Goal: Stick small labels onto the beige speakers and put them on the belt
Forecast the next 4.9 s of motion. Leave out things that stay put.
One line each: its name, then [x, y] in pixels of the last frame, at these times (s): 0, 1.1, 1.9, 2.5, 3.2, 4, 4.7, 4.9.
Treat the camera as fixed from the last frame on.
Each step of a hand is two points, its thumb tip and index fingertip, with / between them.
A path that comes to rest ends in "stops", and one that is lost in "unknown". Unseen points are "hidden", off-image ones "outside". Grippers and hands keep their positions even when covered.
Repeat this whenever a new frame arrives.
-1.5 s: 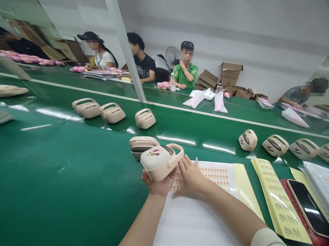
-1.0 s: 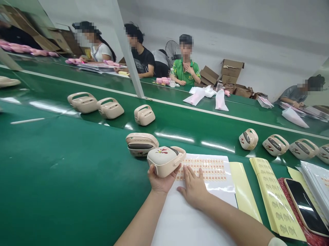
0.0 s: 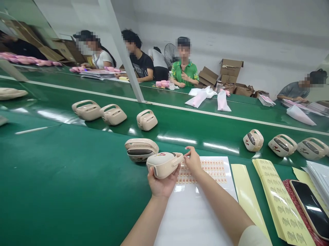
beige speaker with handle: [164, 165] [171, 166] [144, 169] [186, 169] [201, 186] [202, 186] [204, 197] [204, 196]
left hand: [151, 168]/[160, 154] [159, 174]/[173, 153] [140, 167]/[154, 151] [185, 188]/[177, 156] [201, 206]/[202, 172] [202, 205]/[203, 172] [206, 214]/[212, 185] [207, 213]/[211, 178]
right hand: [185, 156]/[185, 147] [185, 160]/[191, 156] [187, 155]/[190, 142] [201, 148]/[205, 136] [205, 180]/[201, 162] [210, 185]/[213, 155] [200, 191]/[200, 162] [205, 177]/[202, 160]

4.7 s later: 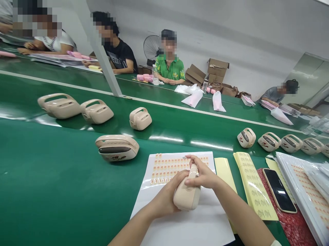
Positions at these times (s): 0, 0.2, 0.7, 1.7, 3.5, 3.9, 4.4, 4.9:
beige speaker with handle: [187, 192] [188, 191] [199, 134] [220, 132] stops
beige speaker with handle: [117, 148] [117, 148] [117, 148] [133, 147] hidden [181, 179] [181, 179] [164, 171]
left hand: [188, 207]/[194, 179] [189, 206]/[193, 173] [184, 175]/[181, 166] [181, 170]/[182, 162] unknown
right hand: [182, 186]/[183, 158] [187, 171]/[186, 156] [207, 130]/[210, 121] [155, 140]/[158, 127] [277, 206]/[276, 213] [190, 174]/[194, 179] [183, 171]/[187, 176] [189, 149]/[188, 139]

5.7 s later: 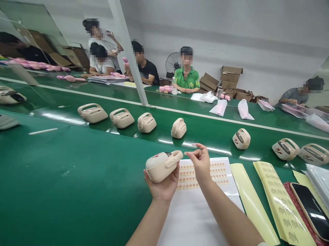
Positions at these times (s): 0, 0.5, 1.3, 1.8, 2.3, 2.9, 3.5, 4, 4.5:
beige speaker with handle: [162, 166] [166, 167] [167, 169] [150, 167] [192, 176] [204, 186] [207, 188] [208, 189] [191, 180]
blank yellow backing sheet: [250, 200] [250, 200] [250, 200] [250, 200] [250, 200] [250, 200] [250, 200] [216, 148] [206, 175]
left hand: [145, 168]/[158, 156] [153, 169]/[163, 158] [156, 170]/[167, 157] [132, 173]/[147, 155] [195, 192]/[186, 161] [200, 203]/[199, 169] [202, 203]/[201, 171] [202, 207]/[200, 172] [166, 177]/[183, 162]
right hand: [187, 153]/[192, 146] [177, 164]/[180, 156] [174, 165]/[184, 145] [173, 164]/[173, 150] [200, 148]/[202, 140] [202, 174]/[199, 162] [209, 178]/[210, 157] [208, 162]/[211, 148] [221, 201]/[212, 169]

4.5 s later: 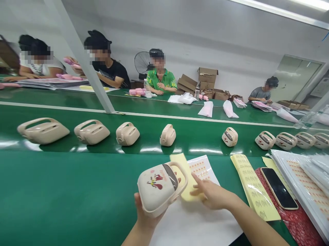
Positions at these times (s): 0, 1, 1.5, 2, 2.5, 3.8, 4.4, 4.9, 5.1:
beige speaker with handle: [160, 189] [208, 138] [223, 138] stops
white sheet of orange stickers: [188, 205] [188, 205] [188, 205] [184, 206] [186, 221] [189, 214] [190, 210] [192, 208] [192, 207]
blank yellow backing sheet: [186, 178] [200, 207] [196, 198] [225, 165] [235, 190] stops
left hand: [137, 192]/[158, 170] [197, 227]/[207, 208] [186, 196]/[201, 191] [172, 172]/[168, 174] [183, 178]/[182, 174] [194, 189]/[194, 181] [189, 187]/[192, 171] [193, 182]/[192, 167] [194, 180]/[192, 165]
right hand: [202, 201]/[191, 170] [208, 132]/[211, 121] [203, 199]/[201, 173] [235, 165]/[235, 153] [208, 214]/[199, 197] [202, 219]/[195, 200] [188, 193]/[188, 176] [188, 189]/[192, 170] [189, 188]/[193, 171]

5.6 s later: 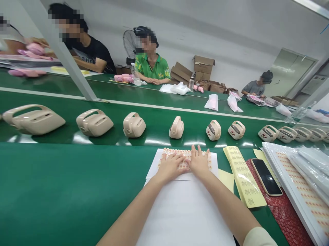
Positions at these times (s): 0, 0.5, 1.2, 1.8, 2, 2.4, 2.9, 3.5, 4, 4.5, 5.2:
beige speaker with handle: [176, 128] [176, 128] [176, 128] [181, 127] [182, 130] [187, 182] [189, 189] [195, 196] [193, 193] [185, 185] [176, 177]
left hand: [188, 169]/[186, 160] [187, 165]/[182, 152] [179, 159]/[167, 147] [211, 218]/[218, 205] [211, 213]/[212, 200] [161, 183]/[177, 162] [164, 175]/[177, 167] [182, 177]/[188, 172] [186, 176]/[184, 167] unknown
right hand: [187, 158]/[190, 146] [188, 157]/[197, 145] [202, 152]/[212, 144] [181, 128]/[188, 119] [185, 130]/[193, 119] [205, 165]/[203, 152] [252, 195]/[253, 198] [255, 193]/[255, 196] [196, 187]/[200, 190] [217, 161]/[213, 158] [202, 167]/[201, 154]

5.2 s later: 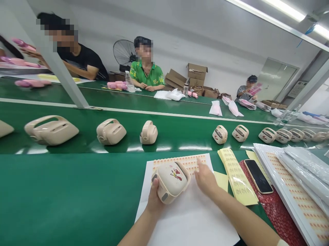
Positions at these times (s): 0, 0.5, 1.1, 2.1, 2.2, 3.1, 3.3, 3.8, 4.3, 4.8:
beige speaker with handle: [171, 181] [160, 171] [169, 185] [176, 224] stops
left hand: [156, 174]/[166, 165] [146, 166]/[155, 157] [159, 175]/[171, 171] [167, 212]/[175, 197] [149, 210]/[157, 200] [186, 171]/[188, 161] [188, 174]/[188, 163] [188, 175]/[187, 164] [184, 171]/[179, 159] [174, 168]/[163, 158]
right hand: [197, 170]/[195, 157] [181, 177]/[184, 162] [191, 178]/[189, 165] [195, 177]/[189, 168] [192, 179]/[188, 169] [190, 178]/[190, 165] [191, 176]/[190, 165] [185, 165]/[188, 153] [192, 162]/[197, 151] [198, 159]/[205, 148]

